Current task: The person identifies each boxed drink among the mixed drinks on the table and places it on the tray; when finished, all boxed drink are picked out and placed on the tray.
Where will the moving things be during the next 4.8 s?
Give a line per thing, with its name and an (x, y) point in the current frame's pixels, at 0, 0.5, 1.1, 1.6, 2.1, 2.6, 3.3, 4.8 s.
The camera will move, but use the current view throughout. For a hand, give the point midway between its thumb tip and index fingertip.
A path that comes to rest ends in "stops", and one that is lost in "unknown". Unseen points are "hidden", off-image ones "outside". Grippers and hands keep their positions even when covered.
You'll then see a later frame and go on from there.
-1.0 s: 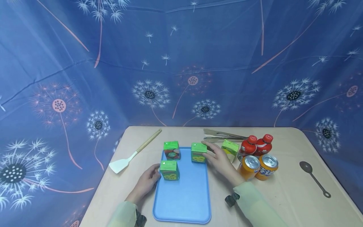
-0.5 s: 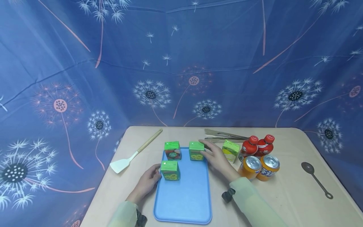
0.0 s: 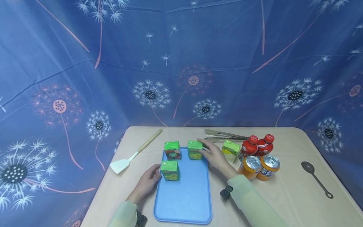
light green and yellow juice box: (230, 151) (230, 151) (230, 151) (230, 151) (228, 151) (228, 151) (228, 152) (219, 157)
right hand: (202, 145) (202, 145) (208, 146) (224, 146) (234, 148) (235, 147) (234, 147) (223, 153)

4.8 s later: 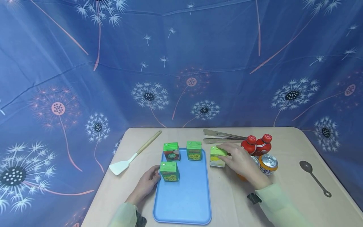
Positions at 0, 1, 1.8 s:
light green and yellow juice box: (218, 157) (197, 167) (195, 169)
right hand: (222, 153) (200, 164) (197, 166)

